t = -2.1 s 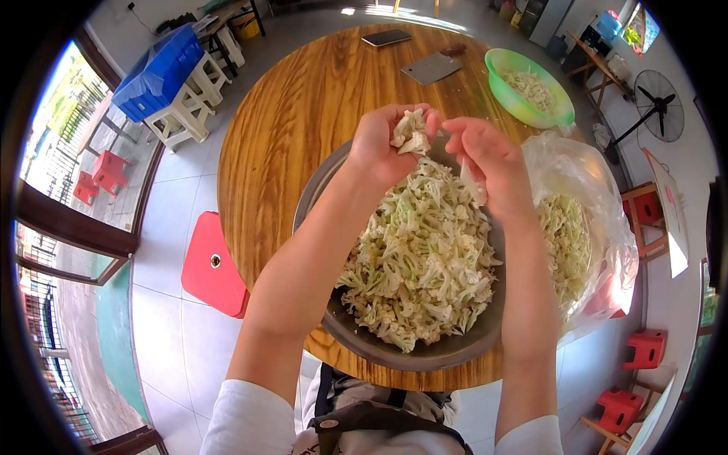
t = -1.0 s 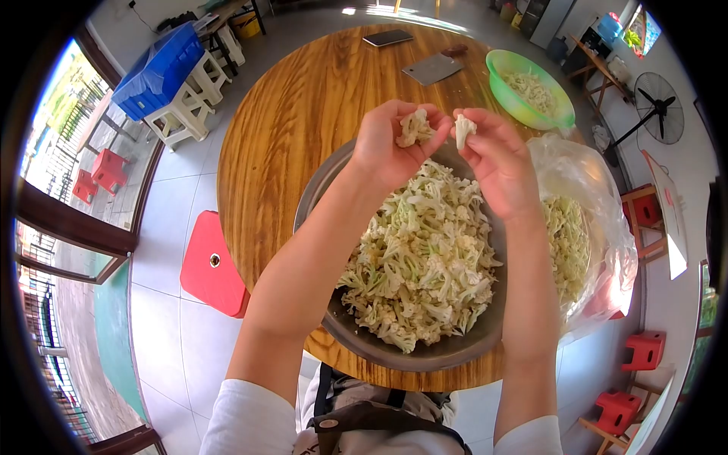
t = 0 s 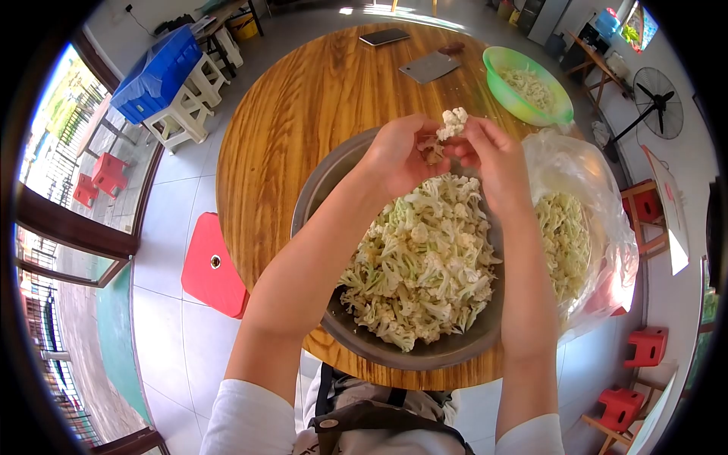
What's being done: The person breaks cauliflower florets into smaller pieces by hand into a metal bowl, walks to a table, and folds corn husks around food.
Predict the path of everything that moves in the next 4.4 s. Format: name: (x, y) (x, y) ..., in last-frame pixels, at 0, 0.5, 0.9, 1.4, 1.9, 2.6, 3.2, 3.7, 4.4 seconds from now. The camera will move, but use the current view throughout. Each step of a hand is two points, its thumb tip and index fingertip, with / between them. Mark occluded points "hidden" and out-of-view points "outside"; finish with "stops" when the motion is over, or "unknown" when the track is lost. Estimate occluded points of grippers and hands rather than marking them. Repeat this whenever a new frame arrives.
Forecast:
small clump of cauliflower florets: (444, 132) (462, 115) (461, 112) (489, 121) (436, 143) (457, 138) (482, 137) hidden hidden
left hand: (428, 120)/(445, 128) (456, 126)/(455, 123) (448, 117)/(448, 121) (445, 143)/(441, 154) (431, 98)/(453, 124) (445, 130)/(453, 131) (444, 146)/(454, 146) (454, 258)/(454, 243) (457, 276)/(460, 259)
right hand: (469, 121)/(456, 125) (482, 116)/(468, 120) (475, 126)/(470, 119) (501, 134)/(492, 132) (451, 140)/(451, 126) (479, 118)/(476, 112) (495, 117)/(474, 125) (496, 114)/(466, 127) (495, 153)/(493, 145)

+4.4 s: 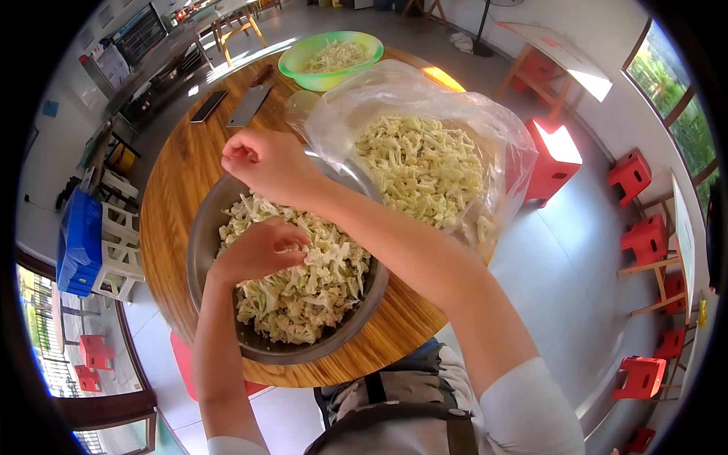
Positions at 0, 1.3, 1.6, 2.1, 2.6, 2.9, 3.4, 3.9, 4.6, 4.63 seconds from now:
clear plastic bag of cauliflower: (423, 157) (422, 135) (434, 149) (424, 147) (418, 121) (436, 149) (431, 149) (436, 154) stops
left hand: (302, 260)/(303, 245) (296, 258)/(295, 239) (295, 260)/(294, 240) (296, 259)/(296, 239) (296, 256)/(296, 236) (298, 257)/(297, 237) (299, 255)/(297, 234) (300, 234)/(295, 229) (442, 172)/(435, 132) (445, 171)/(439, 131)
right hand: (226, 165)/(233, 157) (513, 120)/(514, 124) (521, 160)/(530, 148) (425, 247)/(416, 226) (456, 168)/(451, 162) (437, 253)/(446, 231) (372, 198)/(365, 191) (415, 299)/(415, 282) (408, 292)/(406, 282) (408, 292)/(406, 282)

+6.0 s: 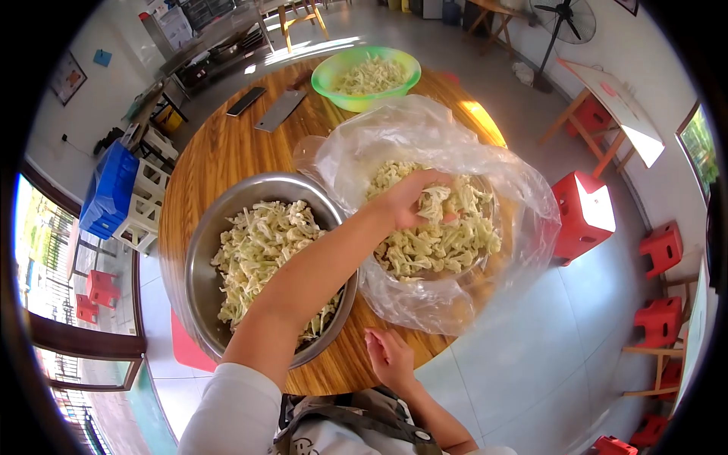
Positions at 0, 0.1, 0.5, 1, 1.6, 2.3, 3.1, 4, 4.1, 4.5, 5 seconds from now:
large handful of cauliflower florets: (435, 204) (434, 210) (410, 227) (236, 230) (204, 220) (206, 220) (204, 224) (218, 232) (217, 232) (220, 231) (225, 230)
left hand: (447, 178)/(453, 180) (453, 183)/(456, 186) (433, 194)/(442, 203) (221, 206)/(243, 206) (190, 205)/(204, 198) (195, 211)/(211, 198) (206, 231)/(213, 212) (224, 235)/(234, 231) (223, 236)/(233, 232) (224, 235)/(236, 231) (227, 235)/(240, 230)
right hand: (370, 340)/(370, 330) (371, 339)/(369, 330) (370, 340)/(368, 332) (333, 252)/(326, 241) (225, 197)/(224, 193) (238, 173)/(242, 174) (237, 203)/(248, 212) (212, 211)/(216, 204) (214, 207)/(218, 199) (231, 188)/(239, 158) (253, 188)/(249, 193)

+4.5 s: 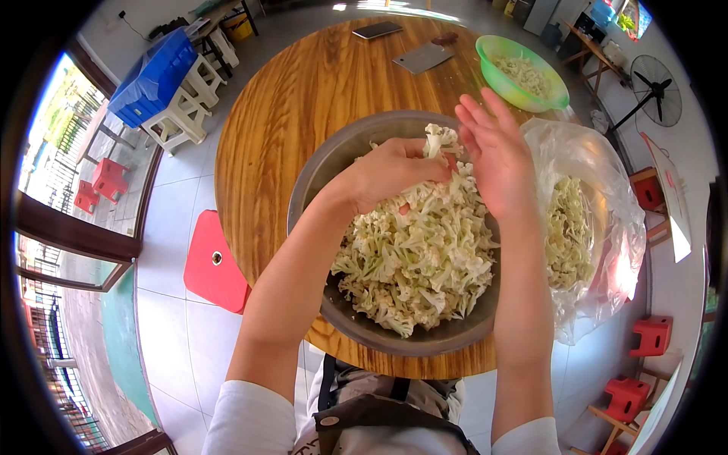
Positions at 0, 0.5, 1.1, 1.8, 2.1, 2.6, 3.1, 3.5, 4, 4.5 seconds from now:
left hand: (447, 172)/(449, 172) (445, 173)/(448, 173) (445, 173)/(449, 173) (450, 176)/(454, 176) (451, 174)/(459, 175) (451, 177)/(457, 177) (447, 170)/(453, 166) (433, 198)/(443, 150) (443, 149)/(450, 156) (435, 222)/(443, 152)
right hand: (486, 124)/(483, 94) (491, 136)/(504, 143) (492, 139)/(513, 151) (489, 126)/(485, 118) (517, 106)/(476, 104) (509, 111)/(478, 113) (460, 133)/(446, 123) (478, 122)/(459, 116) (525, 111)/(485, 105) (522, 120)/(500, 105)

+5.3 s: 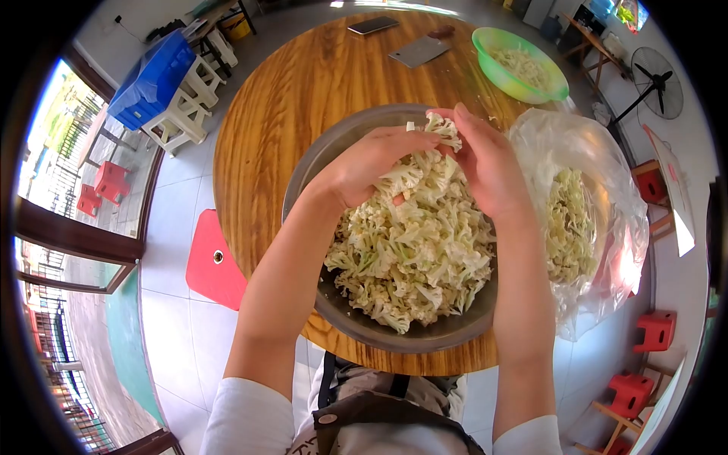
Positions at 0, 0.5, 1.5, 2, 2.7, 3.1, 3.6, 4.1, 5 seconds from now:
large handful of cauliflower florets: (421, 160) (410, 155) (407, 155) (397, 137) (405, 148) (388, 134) (400, 141) (398, 142) (408, 146)
left hand: (437, 147)/(447, 148) (419, 143)/(431, 127) (412, 117)/(426, 127) (375, 99)/(402, 108) (398, 104)/(420, 123) (377, 95)/(403, 105) (389, 98)/(414, 114) (390, 99)/(415, 114) (420, 103)/(430, 126)
right hand: (465, 108)/(437, 116) (480, 106)/(465, 103) (444, 118)/(437, 117) (471, 107)/(463, 127) (448, 122)/(443, 125) (463, 119)/(454, 125) (455, 117)/(448, 114) (470, 112)/(462, 110) (451, 128)/(450, 119)

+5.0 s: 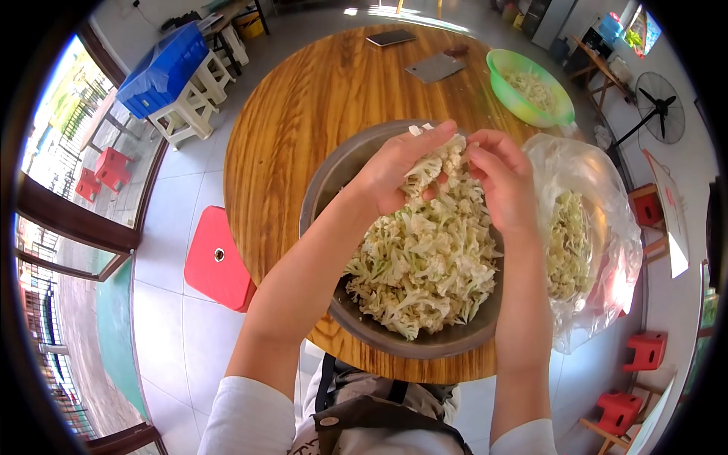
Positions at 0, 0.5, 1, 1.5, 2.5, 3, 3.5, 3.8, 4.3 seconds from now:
large handful of cauliflower florets: (433, 163) (422, 161) (427, 183) (423, 178) (411, 160) (420, 167) (410, 147) (408, 149) (420, 163)
left hand: (449, 124)/(454, 145) (437, 121)/(449, 144) (442, 122)/(459, 167) (450, 139)/(460, 167) (413, 122)/(433, 134) (428, 127)/(445, 142) (400, 110)/(425, 112) (396, 111)/(424, 112) (418, 126)/(433, 137)
right hand: (473, 149)/(473, 140) (493, 148)/(484, 133) (467, 156)/(456, 137) (484, 135)/(470, 132) (450, 158)/(452, 146) (480, 142)/(467, 137) (460, 142)/(446, 149) (442, 151)/(437, 140) (461, 148)/(455, 137)

